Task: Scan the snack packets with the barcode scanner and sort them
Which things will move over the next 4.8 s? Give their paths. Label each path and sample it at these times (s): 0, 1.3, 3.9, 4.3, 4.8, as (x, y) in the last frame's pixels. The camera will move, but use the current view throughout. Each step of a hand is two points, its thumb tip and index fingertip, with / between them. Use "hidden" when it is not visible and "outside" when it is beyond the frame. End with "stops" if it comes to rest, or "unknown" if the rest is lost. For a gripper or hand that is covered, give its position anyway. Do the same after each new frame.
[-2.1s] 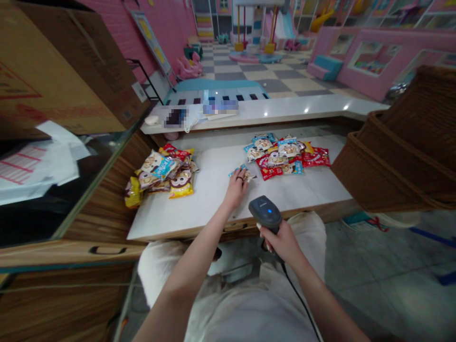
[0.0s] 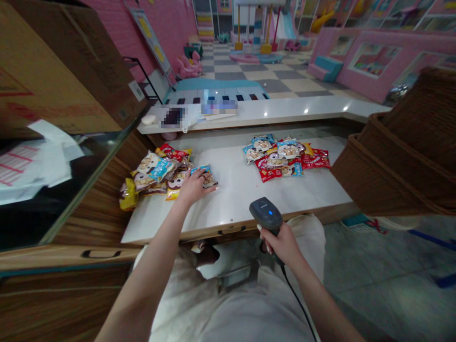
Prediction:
handheld barcode scanner: (266, 215) (277, 216) (259, 216) (264, 215) (270, 212)
blue and white snack packet: (289, 148) (243, 179) hidden (203, 172) (197, 160)
left hand: (216, 185)/(210, 175) (234, 175)/(234, 175) unknown
right hand: (258, 228)/(264, 236) (269, 229)/(274, 238) (253, 229)/(258, 238) (256, 230)/(261, 238) (263, 224)/(268, 232)

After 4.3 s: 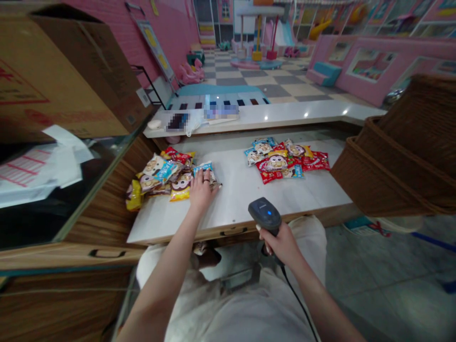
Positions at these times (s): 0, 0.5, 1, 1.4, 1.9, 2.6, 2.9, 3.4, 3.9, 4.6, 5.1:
handheld barcode scanner: (265, 215) (271, 212) (282, 210) (280, 211) (262, 214) (260, 212) (260, 213) (259, 212) (260, 213) (265, 213) (277, 212)
blue and white snack packet: (206, 174) (200, 162) (204, 168) stops
yellow and brown snack packet: (276, 161) (276, 161) (279, 156) (259, 163) (240, 186) (240, 189) (240, 189) (240, 190) (240, 190) (193, 161) (194, 163)
left hand: (216, 183)/(208, 170) (217, 171)/(209, 157) (280, 172)/(281, 157) (256, 165)/(257, 163) (228, 183)/(233, 184) (232, 184)/(237, 186) (233, 185)/(235, 187) (233, 186)/(234, 187) (232, 188)/(233, 188) (201, 164)/(200, 156) (266, 178)/(264, 163)
right hand: (257, 229)/(263, 237) (265, 223)/(270, 231) (276, 222)/(279, 228) (273, 223)/(277, 230) (257, 227)/(262, 234) (253, 225)/(259, 235) (253, 226)/(259, 234) (253, 226)/(258, 234) (253, 226)/(259, 235) (259, 226)/(264, 234) (271, 225)/(275, 231)

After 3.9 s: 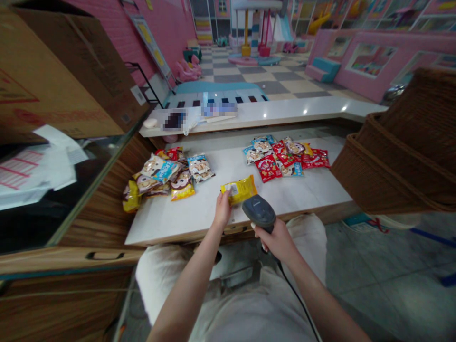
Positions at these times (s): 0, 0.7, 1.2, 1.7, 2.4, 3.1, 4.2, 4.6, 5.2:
handheld barcode scanner: (259, 213) (265, 212) (277, 212) (279, 212) (263, 214) (261, 213) (262, 213) stops
yellow and brown snack packet: (239, 190) (191, 161) stops
red snack packet: (269, 168) (269, 168) (270, 166) (263, 169) (240, 187) (241, 190) (241, 191) (240, 191) (228, 180)
left hand: (231, 187)/(233, 188) (199, 163)/(198, 155) (266, 177)/(263, 162) (267, 176)/(262, 164) (233, 186)/(231, 184) (233, 187)/(236, 187) (233, 187)/(233, 192) (231, 186)/(234, 188) (215, 178)/(220, 182)
right hand: (253, 227)/(259, 235) (259, 226)/(264, 235) (271, 225)/(275, 231) (273, 225)/(277, 232) (256, 228)/(262, 236) (253, 226)/(259, 234) (257, 228)/(261, 235) stops

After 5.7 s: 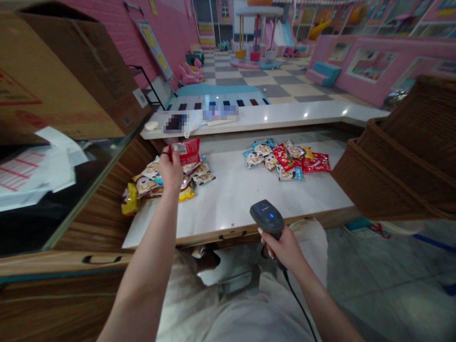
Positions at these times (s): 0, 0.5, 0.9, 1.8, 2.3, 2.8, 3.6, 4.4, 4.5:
handheld barcode scanner: (267, 218) (272, 215) (283, 214) (269, 218) (259, 218) (260, 218) (265, 216) (285, 214) (284, 214)
blue and white snack packet: (253, 158) (253, 158) (253, 155) (237, 190) hidden hidden (167, 159) (172, 160) (172, 160)
left hand: (175, 150)/(177, 148) (213, 161)/(206, 151) (259, 167)/(255, 152) (229, 186)/(228, 187) unknown
right hand: (259, 231)/(265, 240) (265, 228)/(270, 237) (275, 226)/(279, 234) (262, 232)/(266, 241) (253, 233)/(257, 242) (255, 233)/(259, 242) (258, 231)/(263, 239) (278, 225)/(281, 232) (277, 226)/(280, 233)

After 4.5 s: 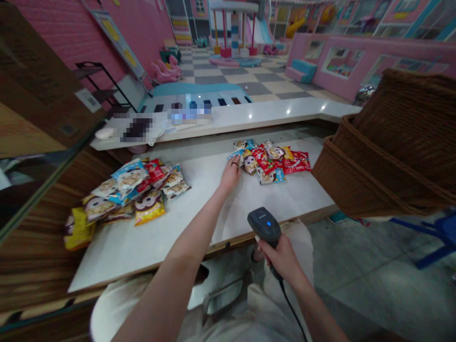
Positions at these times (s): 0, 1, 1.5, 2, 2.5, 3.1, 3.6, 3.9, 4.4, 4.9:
handheld barcode scanner: (264, 226) (243, 232) (244, 232) (246, 234) (242, 235) (265, 227) (278, 223) (274, 226) (267, 233) (245, 238)
blue and white snack packet: (237, 158) (217, 201) (217, 201) (202, 197) (148, 218) (157, 218) stops
yellow and brown snack packet: (279, 152) (279, 152) (279, 152) (279, 152) (279, 152) (279, 152) (281, 152) (271, 171) (232, 185) (213, 204)
red snack packet: (263, 158) (263, 158) (263, 158) (263, 158) (263, 158) (263, 158) (261, 154) (264, 179) (255, 183) (255, 183)
blue and white snack packet: (271, 175) (271, 175) (271, 175) (271, 175) (271, 175) (271, 175) (271, 175) (267, 192) (266, 196) (266, 196)
left hand: (242, 168)/(242, 157) (206, 201)/(206, 197) (206, 201)/(208, 197) (193, 200)/(194, 191) (173, 226)/(165, 212) (245, 187)/(243, 171) (280, 167)/(277, 153) (269, 180)/(269, 167) (229, 185)/(230, 183) (213, 208)/(212, 203)
right hand: (258, 241)/(262, 249) (237, 251)/(242, 262) (238, 252)/(243, 261) (238, 253)/(244, 262) (234, 253)/(241, 262) (256, 242)/(262, 250) (271, 236)/(274, 245) (266, 241)/(270, 250) (258, 249)/(263, 258) (237, 255)/(245, 263)

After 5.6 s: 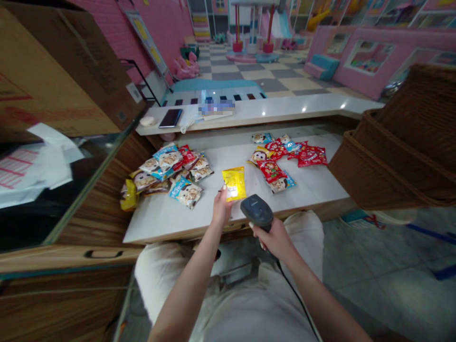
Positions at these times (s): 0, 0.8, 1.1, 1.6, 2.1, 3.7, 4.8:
handheld barcode scanner: (256, 212) (259, 213) (266, 213) (284, 212) (283, 211) (264, 210) (262, 210)
yellow and brown snack packet: (234, 183) (176, 185) (167, 197) stops
red snack packet: (271, 171) (271, 171) (271, 171) (274, 173) (252, 169) hidden (239, 188)
left hand: (227, 185)/(230, 186) (175, 198)/(174, 188) (189, 192)/(179, 179) (280, 179)/(277, 166) (243, 167)/(247, 170) unknown
right hand: (251, 226)/(256, 233) (251, 227)/(257, 236) (258, 227)/(264, 236) (276, 224)/(280, 234) (274, 223)/(279, 231) (258, 223)/(263, 232) (256, 224)/(260, 231)

